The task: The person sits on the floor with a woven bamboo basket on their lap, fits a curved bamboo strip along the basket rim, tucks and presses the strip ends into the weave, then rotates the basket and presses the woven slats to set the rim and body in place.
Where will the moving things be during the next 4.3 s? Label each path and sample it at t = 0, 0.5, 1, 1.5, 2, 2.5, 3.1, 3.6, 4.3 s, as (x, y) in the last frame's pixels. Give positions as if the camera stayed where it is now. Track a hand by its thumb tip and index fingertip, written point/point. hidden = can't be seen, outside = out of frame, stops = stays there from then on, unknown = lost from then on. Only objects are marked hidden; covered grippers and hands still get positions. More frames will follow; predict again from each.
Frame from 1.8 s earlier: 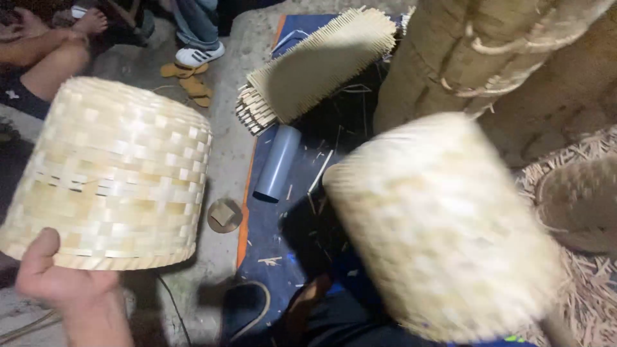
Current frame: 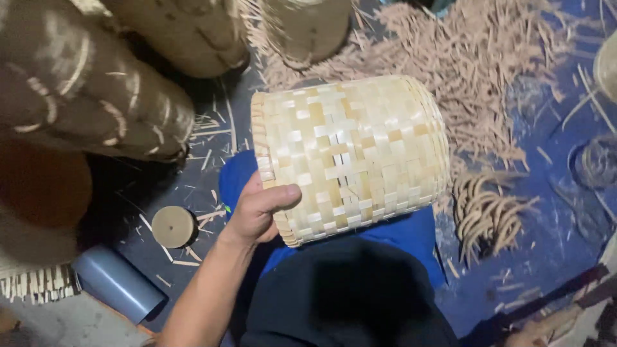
woven bamboo basket with gaps in its weave: (349, 157) (365, 166) (357, 160) (363, 161) (361, 161) (365, 163) (366, 166) (367, 165) (372, 166)
left hand: (293, 193)/(312, 156) (310, 195)/(334, 167) (313, 191)/(335, 167) (321, 194)/(341, 167) (317, 183)/(332, 157) (319, 193)/(337, 168) (314, 191)/(341, 171) (320, 192)/(340, 170) (333, 196)/(350, 171)
right hand: (512, 330)/(532, 324) (485, 196)/(520, 166) (358, 198)/(413, 125) (364, 200)/(412, 137) (362, 204)/(412, 144) (367, 206)/(419, 152) (365, 205)/(420, 152) (369, 207)/(418, 152) (375, 194)/(420, 139)

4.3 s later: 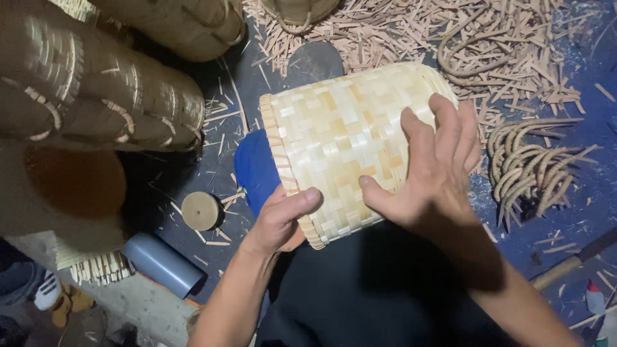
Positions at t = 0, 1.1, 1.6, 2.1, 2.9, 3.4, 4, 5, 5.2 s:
woven bamboo basket with gaps in its weave: (358, 152) (348, 154) (347, 153) (348, 153) (346, 150) (347, 150) (383, 139) (360, 138) (359, 143)
left hand: (313, 192)/(337, 159) (300, 177)/(328, 148) (300, 177)/(325, 147) (299, 177)/(328, 152) (302, 176)/(325, 152) (299, 175)/(330, 155) (280, 213)/(333, 163) (305, 170)/(330, 142) (299, 176)/(329, 145)
right hand: (366, 182)/(411, 113) (356, 194)/(392, 118) (357, 190)/(390, 117) (361, 188)/(391, 117) (358, 196)/(389, 113) (357, 195)/(390, 114) (525, 122)/(475, 93) (369, 188)/(431, 99) (369, 196)/(431, 107)

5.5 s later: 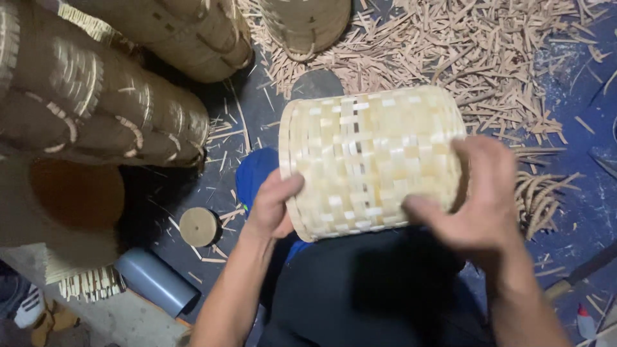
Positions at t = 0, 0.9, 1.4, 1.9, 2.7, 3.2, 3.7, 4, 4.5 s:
left hand: (295, 181)/(326, 161) (303, 172)/(341, 152) (315, 170)/(345, 150) (318, 191)/(344, 158) (322, 197)/(351, 162) (312, 181)/(347, 156) (330, 199)/(356, 170) (332, 183)/(349, 159) (332, 182)/(351, 156)
right hand: (407, 202)/(458, 137) (387, 196)/(450, 111) (382, 187)/(441, 111) (377, 196)/(431, 123) (378, 200)/(427, 128) (385, 208)/(426, 143) (386, 194)/(428, 129) (374, 194)/(422, 119) (377, 189)/(421, 115)

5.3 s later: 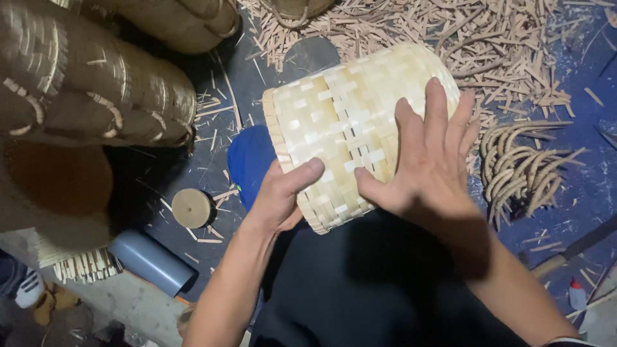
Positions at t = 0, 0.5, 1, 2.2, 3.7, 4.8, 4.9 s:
woven bamboo basket with gaps in its weave: (359, 135) (357, 134) (358, 133) (356, 128) (360, 132) (395, 143) (396, 143)
left hand: (318, 162)/(334, 132) (316, 159)/(331, 134) (316, 161)/(335, 136) (314, 162)/(326, 138) (331, 180)/(343, 153) (338, 173)/(357, 141) unknown
right hand: (360, 177)/(405, 101) (366, 181)/(404, 100) (366, 183)/(404, 103) (369, 199)/(357, 176) (374, 193)/(363, 172) (385, 180)/(394, 119) (386, 180)/(395, 118)

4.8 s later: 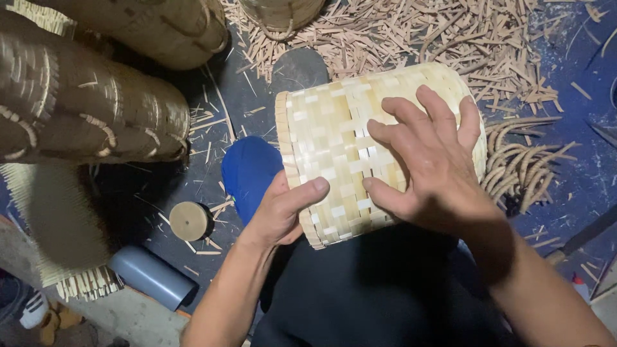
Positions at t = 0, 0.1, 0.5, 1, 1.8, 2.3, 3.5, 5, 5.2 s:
woven bamboo basket with gaps in its weave: (378, 152) (378, 152) (377, 158) (386, 153) (359, 145) (345, 140) stops
right hand: (371, 188)/(375, 129) (371, 188)/(376, 129) (373, 196)/(376, 138) (378, 185)/(394, 129) (411, 143)/(449, 64) (368, 180)/(395, 100) (353, 183)/(410, 90) (373, 206)/(372, 175) (364, 208)/(354, 181)

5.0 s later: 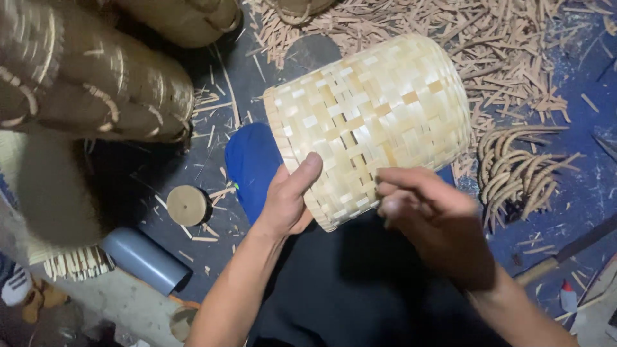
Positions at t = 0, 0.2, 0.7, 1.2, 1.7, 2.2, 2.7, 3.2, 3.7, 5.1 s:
woven bamboo basket with gaps in its weave: (367, 129) (366, 130) (366, 132) (365, 134) (363, 137) (367, 135) (363, 137) (369, 138) (371, 138) (377, 142)
left hand: (314, 157)/(337, 136) (316, 162)/(339, 139) (316, 166)/(337, 142) (324, 175)/(339, 150) (328, 180)/(343, 152) (326, 180)/(347, 152) (324, 181)/(345, 151) (329, 187)/(347, 158) (336, 196)/(352, 165) (333, 190)/(355, 157)
right hand: (387, 202)/(388, 171) (378, 204)/(368, 175) (376, 200)/(366, 177) (376, 201)/(365, 182) (373, 205)/(364, 186) (377, 180)/(385, 129) (367, 185)/(375, 130) (386, 197)/(385, 169) (379, 200)/(366, 178) (375, 183)/(371, 138)

